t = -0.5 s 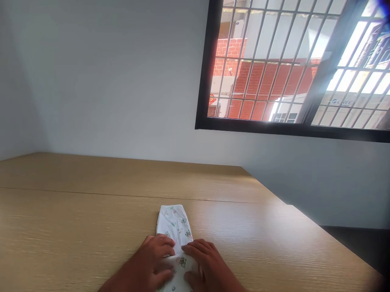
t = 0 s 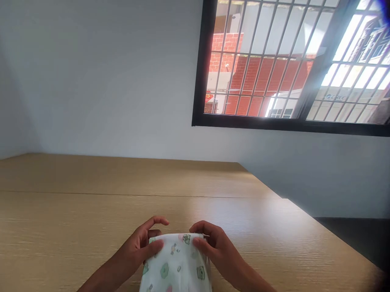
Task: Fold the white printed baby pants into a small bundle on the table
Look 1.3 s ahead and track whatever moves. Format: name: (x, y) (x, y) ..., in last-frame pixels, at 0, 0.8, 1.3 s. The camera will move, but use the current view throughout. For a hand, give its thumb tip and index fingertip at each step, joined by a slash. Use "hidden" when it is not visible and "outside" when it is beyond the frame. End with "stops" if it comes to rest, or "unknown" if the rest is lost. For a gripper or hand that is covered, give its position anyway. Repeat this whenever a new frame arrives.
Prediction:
white printed baby pants: (175, 263) (180, 267) (179, 275)
left hand: (162, 239)/(165, 227) (168, 288)/(180, 264) (169, 271)/(168, 269)
right hand: (196, 237)/(194, 237) outside/(182, 273) outside/(189, 269)

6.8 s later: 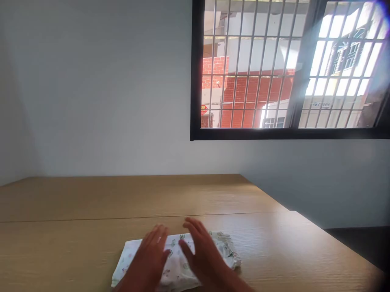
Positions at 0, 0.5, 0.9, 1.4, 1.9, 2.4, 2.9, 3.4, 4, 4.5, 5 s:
left hand: (164, 250)/(165, 232) (186, 264)/(189, 242) (171, 265)/(174, 239) (145, 260)/(146, 238) (146, 258)/(148, 236) (178, 269)/(175, 231) (176, 270)/(181, 242) (179, 271)/(183, 235) (190, 272)/(182, 234) (197, 279)/(185, 237) outside/(188, 235)
right hand: (185, 240)/(183, 225) (163, 260)/(169, 234) (177, 263)/(183, 233) (198, 254)/(204, 228) (200, 253)/(204, 228) (190, 259)/(189, 231) (168, 268)/(176, 236) (169, 265)/(176, 234) (165, 267)/(175, 233) (166, 269)/(174, 234) (165, 266)/(175, 233)

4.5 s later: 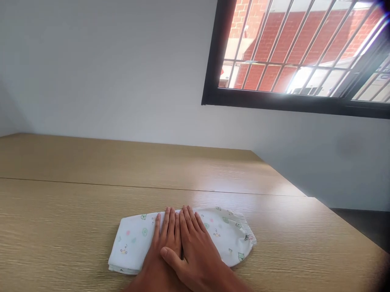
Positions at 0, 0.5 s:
left hand: (198, 255)/(188, 213) (209, 275)/(192, 214)

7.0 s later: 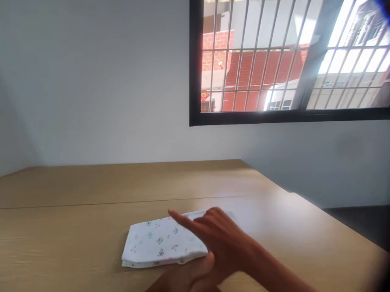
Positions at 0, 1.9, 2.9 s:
right hand: (194, 270)/(173, 210) (181, 242)/(184, 210) (168, 235)/(177, 213)

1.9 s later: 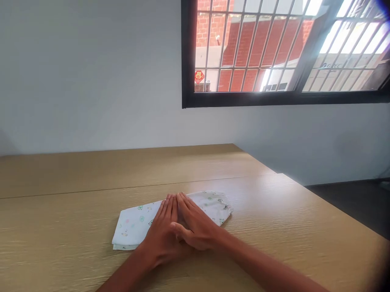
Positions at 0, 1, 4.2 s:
white printed baby pants: (172, 219) (172, 219) (140, 255)
right hand: (173, 224)/(175, 194) (159, 219)/(169, 197) (158, 253)/(146, 240)

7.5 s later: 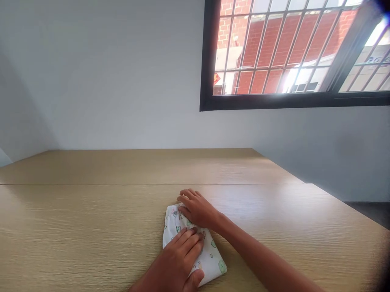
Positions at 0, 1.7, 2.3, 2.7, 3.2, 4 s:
white printed baby pants: (192, 246) (187, 210) stops
right hand: (180, 208)/(176, 203) (163, 217)/(172, 191) (163, 215)/(176, 192) (162, 217)/(174, 193) (169, 216)/(176, 195) (185, 211)/(192, 193)

